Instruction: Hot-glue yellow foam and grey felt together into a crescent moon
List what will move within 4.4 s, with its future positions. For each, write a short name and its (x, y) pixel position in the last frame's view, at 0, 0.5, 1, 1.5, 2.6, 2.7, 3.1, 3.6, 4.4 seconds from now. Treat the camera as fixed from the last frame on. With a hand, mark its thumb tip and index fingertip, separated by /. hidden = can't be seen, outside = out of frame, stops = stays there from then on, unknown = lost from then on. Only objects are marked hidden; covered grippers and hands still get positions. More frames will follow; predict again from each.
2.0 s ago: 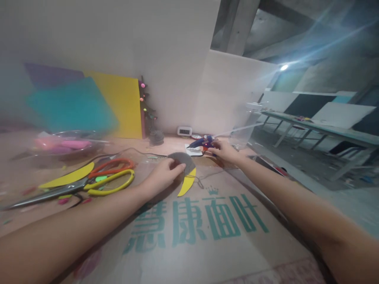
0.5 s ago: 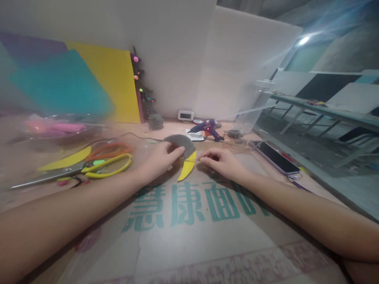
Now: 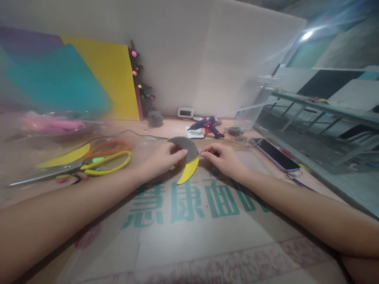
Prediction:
left hand: (188, 151)/(183, 161) (188, 153)/(183, 163) (191, 157)/(187, 164) (193, 166)/(188, 166) (196, 166)/(188, 168) (196, 167)/(188, 168) (193, 156)/(185, 165) (190, 153)/(181, 162) (190, 152)/(183, 160)
right hand: (201, 153)/(201, 157) (201, 154)/(200, 156) (199, 156)/(200, 160) (203, 150)/(204, 156) (202, 152)/(204, 158) (202, 152)/(204, 158) (201, 153)/(203, 159) (202, 154)/(204, 156) (202, 155)/(197, 143)

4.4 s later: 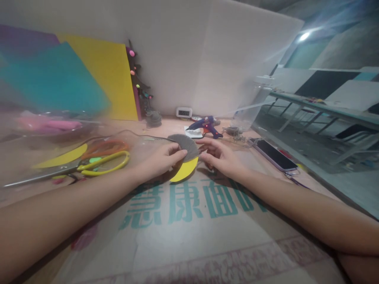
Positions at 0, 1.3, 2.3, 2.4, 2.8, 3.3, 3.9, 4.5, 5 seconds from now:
grey and yellow crescent moon: (192, 155) (194, 157) (192, 151) (193, 152) (194, 154) (194, 152) (194, 150) (191, 146) (191, 147)
left hand: (189, 152)/(181, 160) (191, 155)/(181, 165) (188, 153)/(183, 159) (187, 154)/(184, 160) (191, 156)/(184, 161) (192, 163)/(185, 164) (191, 161)/(186, 161) (191, 156)/(186, 156) (189, 156)/(187, 158)
right hand: (200, 155)/(196, 143) (199, 155)/(200, 160) (205, 146)/(201, 144) (203, 149)/(199, 144) (198, 156)/(199, 159) (199, 154)/(202, 159) (201, 151)/(207, 162) (210, 145)/(207, 140) (209, 149)/(205, 144)

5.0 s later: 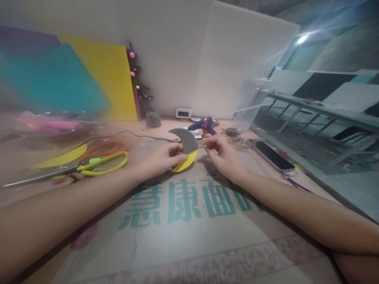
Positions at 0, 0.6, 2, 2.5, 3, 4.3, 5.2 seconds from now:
right hand: (208, 149)/(204, 145) (212, 153)/(209, 151) (208, 150)/(206, 146) (213, 155)/(210, 155) (211, 148)/(209, 150) (209, 152)/(207, 151) (202, 151)/(204, 161)

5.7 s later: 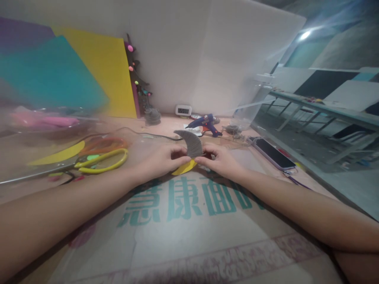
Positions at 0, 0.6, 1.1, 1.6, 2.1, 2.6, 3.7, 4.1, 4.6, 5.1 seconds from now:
grey and yellow crescent moon: (194, 150) (195, 151) (192, 146) (191, 146) (190, 144) (191, 145) (193, 147) (189, 143) stops
left hand: (191, 159)/(183, 164) (192, 160)/(186, 162) (190, 154)/(184, 159) (189, 153)/(184, 157) (189, 152)/(184, 156) (188, 153)/(186, 156) (191, 156)/(188, 162) (188, 150)/(182, 156) (188, 151)/(181, 157) (188, 152)/(185, 158)
right hand: (195, 159)/(197, 159) (196, 159)/(195, 161) (205, 144)/(203, 145) (206, 144)/(206, 149) (207, 141)/(206, 149) (203, 145)/(199, 139) (203, 145)/(200, 153) (208, 140)/(212, 147) (204, 145)/(208, 149) (204, 145)/(203, 150)

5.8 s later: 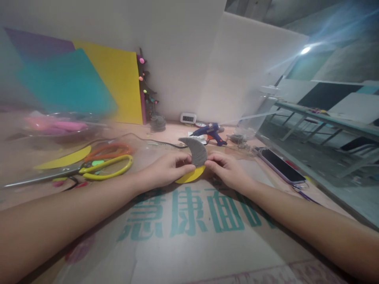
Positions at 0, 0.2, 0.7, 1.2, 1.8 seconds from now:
left hand: (196, 167)/(189, 173) (196, 168)/(189, 173) (196, 164)/(193, 168) (196, 159)/(190, 162) (189, 152)/(186, 161)
right hand: (204, 162)/(205, 169) (205, 163)/(207, 171) (208, 154)/(204, 160) (209, 157)/(211, 161) (203, 168)/(201, 167)

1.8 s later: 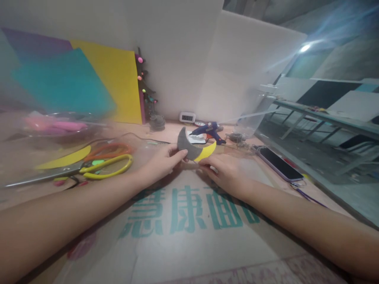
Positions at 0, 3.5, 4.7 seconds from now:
grey and yellow crescent moon: (195, 154) (192, 150) (187, 151)
blue hot glue gun: (208, 130) (212, 130) (229, 165)
right hand: (203, 168)/(200, 166) (209, 134)/(210, 132) (217, 168)/(218, 169)

